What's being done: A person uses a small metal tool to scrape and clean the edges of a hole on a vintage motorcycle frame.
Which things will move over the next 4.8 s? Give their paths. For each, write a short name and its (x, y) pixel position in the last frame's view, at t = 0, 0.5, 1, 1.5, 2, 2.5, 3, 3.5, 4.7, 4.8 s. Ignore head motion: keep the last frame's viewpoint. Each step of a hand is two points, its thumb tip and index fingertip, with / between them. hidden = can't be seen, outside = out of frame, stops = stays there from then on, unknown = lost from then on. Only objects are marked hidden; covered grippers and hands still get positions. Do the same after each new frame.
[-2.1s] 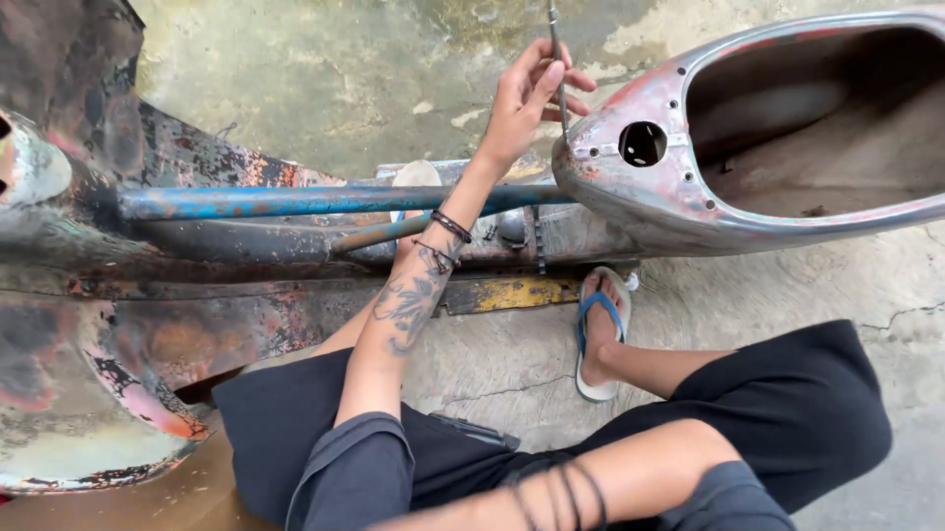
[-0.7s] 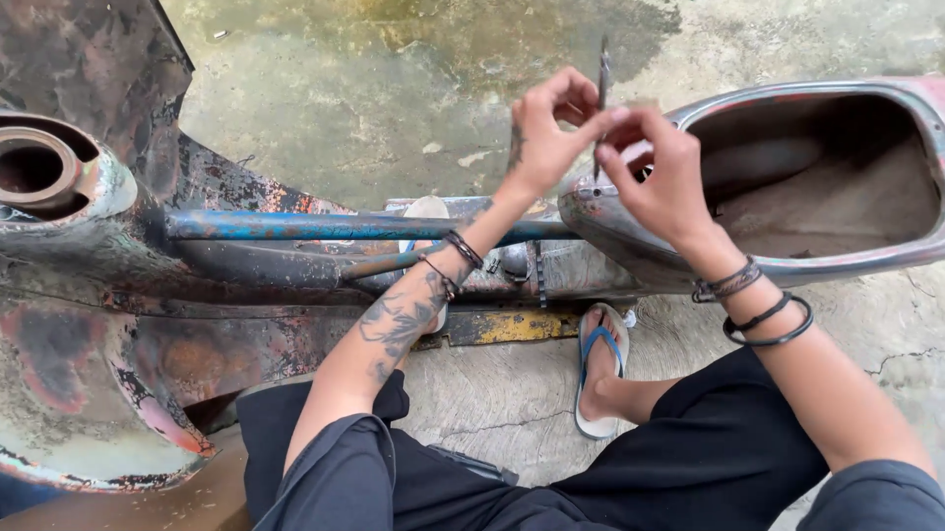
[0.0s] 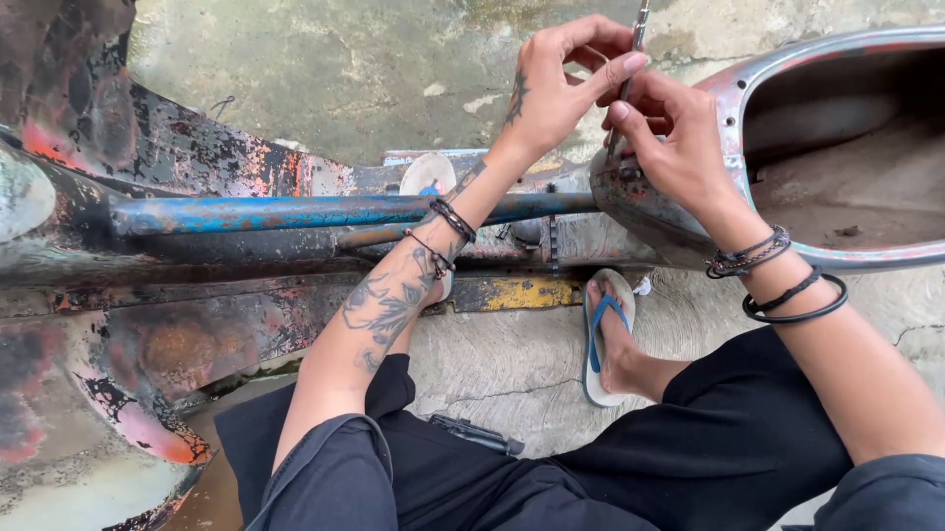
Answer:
thin metal scraping tool: (628, 77) (618, 83) (617, 88) (626, 88) (618, 90) (629, 98) (627, 95) (612, 88) (603, 97) (609, 101)
left hand: (640, 66)/(640, 49) (627, 58)/(635, 41) (626, 65)/(629, 50) (641, 61)/(642, 42) (628, 61)/(628, 45) (647, 73)/(650, 56) (643, 68)/(640, 53) (617, 64)/(613, 56) (605, 78)/(605, 71) (616, 77)/(609, 75)
right hand: (617, 112)/(616, 113) (604, 113)/(628, 125) (608, 111)/(617, 115) (616, 107)/(617, 107) (610, 107)/(622, 116) (616, 114)/(626, 122) (615, 111)/(622, 117) (607, 107)/(630, 124) (601, 115)/(621, 131) (604, 118)/(621, 134)

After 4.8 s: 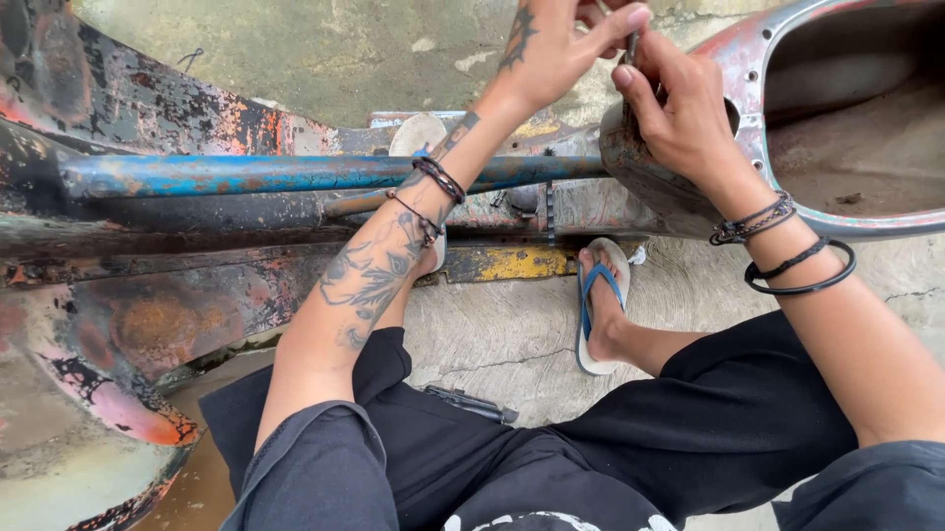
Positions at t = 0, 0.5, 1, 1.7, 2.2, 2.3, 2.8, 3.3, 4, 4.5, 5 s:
thin metal scraping tool: (631, 47) (643, 37) (644, 33) (718, 52) (711, 48) (707, 46) (708, 48) (713, 54) (703, 50) (685, 41) (684, 31)
left hand: (642, 17)/(631, 18) (636, 9)/(629, 35) outside/(641, 2) outside/(606, 30) (667, 0)/(652, 6) (681, 16)/outside (703, 53)/(716, 12) (697, 67)/(731, 21) (701, 72)/(723, 20) (683, 41)/(695, 7) (686, 38)/(699, 1)
right hand: (622, 68)/(641, 86) (631, 48)/(641, 64) (635, 44)/(646, 59) (675, 70)/(676, 84) (676, 58)/(676, 76) (678, 54)/(677, 73) (674, 61)/(677, 75) (682, 60)/(678, 68) (680, 57)/(673, 74) (667, 45)/(663, 67) (669, 41)/(661, 58)

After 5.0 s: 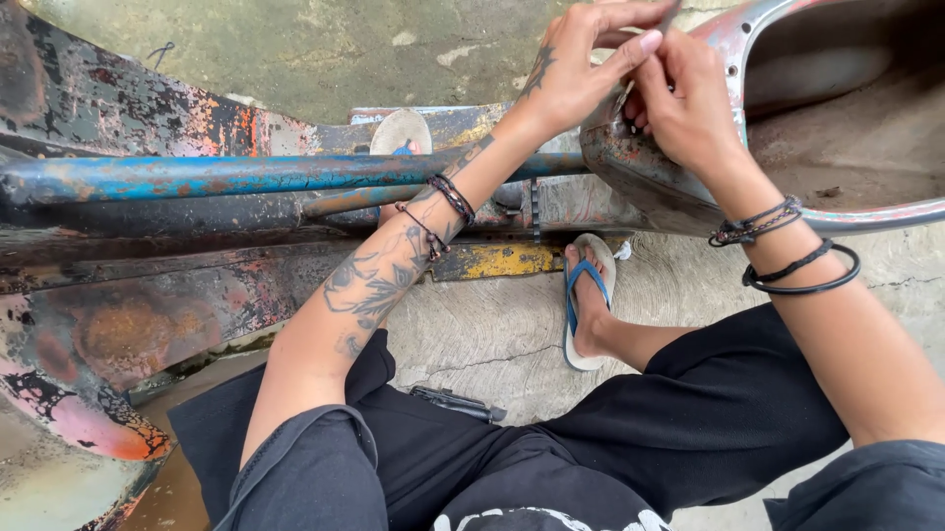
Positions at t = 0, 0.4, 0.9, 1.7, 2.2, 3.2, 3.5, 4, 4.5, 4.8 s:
thin metal scraping tool: (657, 34) (648, 44) (709, 32) (679, 49) (654, 44) (647, 36) (648, 38) (663, 37) (658, 39) (655, 38)
left hand: (658, 41)/(671, 3) (647, 42)/(668, 11) (642, 66)/(658, 18) (606, 25)/(600, 13) (653, 42)/(661, 11) (645, 44)/(660, 7) (646, 49)/(663, 14) (660, 43)/outside (652, 46)/(663, 4) (649, 48)/(659, 4)
right hand: (642, 44)/(634, 61) (630, 58)/(630, 77) (699, 22)/(684, 41) (662, 48)/(651, 73) (648, 42)/(641, 66) (634, 49)/(627, 70) (636, 57)/(640, 80) (650, 43)/(639, 49) (641, 44)/(647, 73) (640, 45)/(640, 68)

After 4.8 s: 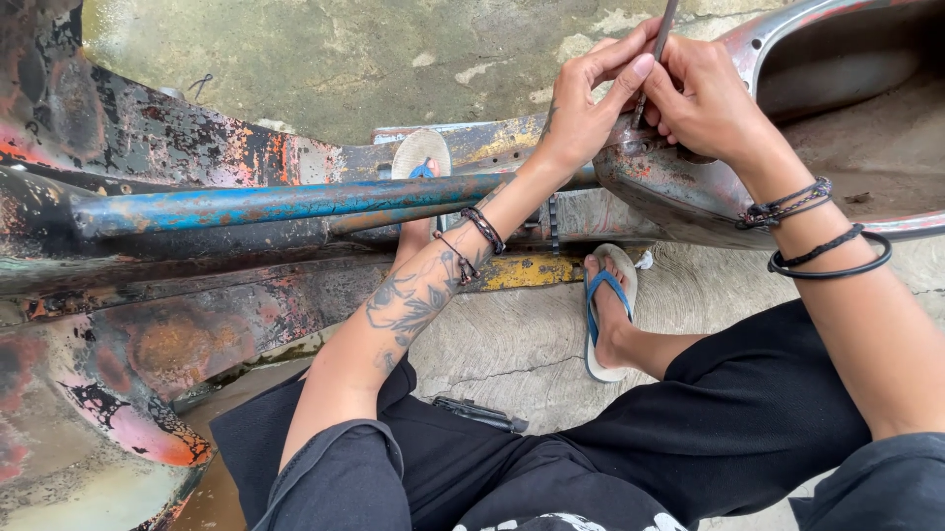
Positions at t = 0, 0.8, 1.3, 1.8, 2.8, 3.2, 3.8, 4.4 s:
thin metal scraping tool: (656, 56) (664, 58) (661, 53) (650, 49) (676, 60) (669, 60) (684, 57) (704, 50)
left hand: (650, 66)/(658, 23) (656, 69)/(667, 26) (653, 64)/(665, 22) (645, 63)/(651, 20) (668, 69)/(687, 26) (659, 68)/(676, 27) (675, 69)/(695, 24) (643, 49)/(653, 28)
right hand: (640, 64)/(642, 85) (648, 66)/(642, 81) (644, 66)/(643, 83) (635, 62)/(646, 89) (654, 67)/(660, 84) (648, 69)/(652, 88) (664, 69)/(661, 74) (671, 67)/(667, 89)

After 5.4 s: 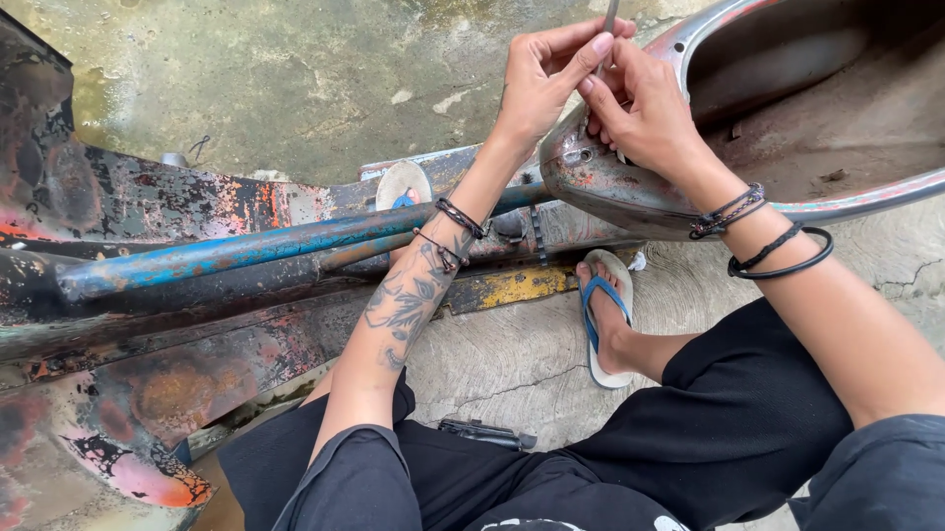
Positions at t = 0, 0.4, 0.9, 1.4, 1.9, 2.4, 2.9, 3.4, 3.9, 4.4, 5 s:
thin metal scraping tool: (601, 59) (599, 65) (597, 73) (601, 68) (592, 78) (592, 76) (600, 77) (589, 81) (593, 84) (618, 72) (714, 122)
left hand: (610, 49)/(623, 26) (610, 54)/(620, 23) (606, 59)/(616, 32) (613, 53)/(626, 28) (607, 56)/(616, 41) (597, 53)/(602, 33) (610, 52)/(626, 34) (601, 64)/(610, 36) (600, 61)/(626, 48) (603, 79)/(617, 50) (540, 165)/(560, 143)
right hand: (585, 82)/(590, 77) (586, 92)/(590, 84) (586, 95)/(590, 90) (587, 87)/(587, 77) (588, 84)/(590, 80) (582, 85)/(577, 76) (588, 84)/(586, 75) (581, 95)/(581, 92) (578, 94)/(580, 91) (580, 105)/(589, 96) (655, 135)/(649, 132)

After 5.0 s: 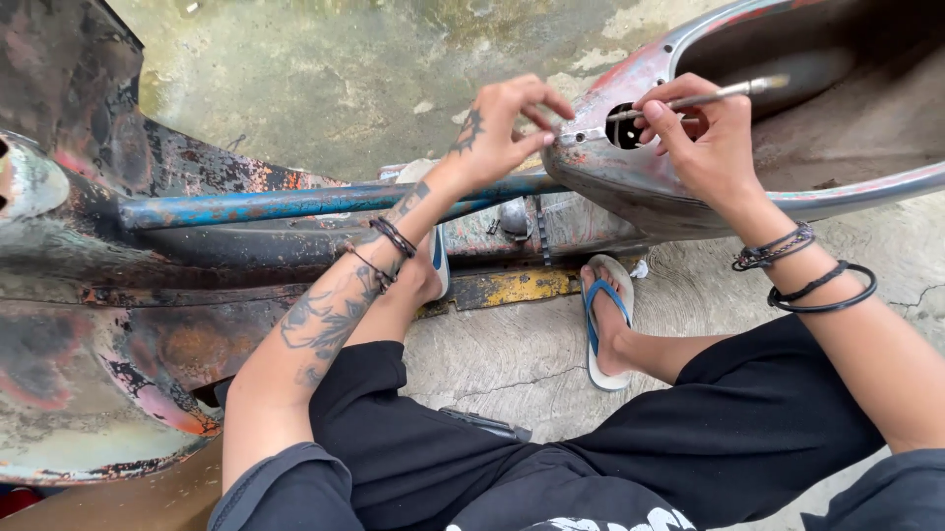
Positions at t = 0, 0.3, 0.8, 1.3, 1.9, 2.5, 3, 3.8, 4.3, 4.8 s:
thin metal scraping tool: (697, 99) (730, 141) (688, 198) (733, 404) (519, 378) (431, 452) (484, 372) (675, 137) (693, 124) (660, 114)
left hand: (550, 136)/(567, 114) (582, 178)/(592, 172) (609, 272)/(605, 261) (575, 349)/(601, 342) (508, 357)/(536, 364) (393, 432)/(439, 424) (509, 395)/(540, 383) (607, 123)/(608, 105) (583, 121)/(584, 107) (603, 117)/(604, 98)
right hand: (648, 110)/(643, 109) (686, 153)/(673, 164) (650, 203)/(649, 206) (682, 384)/(684, 346) (763, 445)/(759, 413) (516, 400)/(501, 375) (738, 429)/(727, 405) (691, 156)/(674, 139) (688, 113)/(658, 129) (632, 123)/(623, 140)

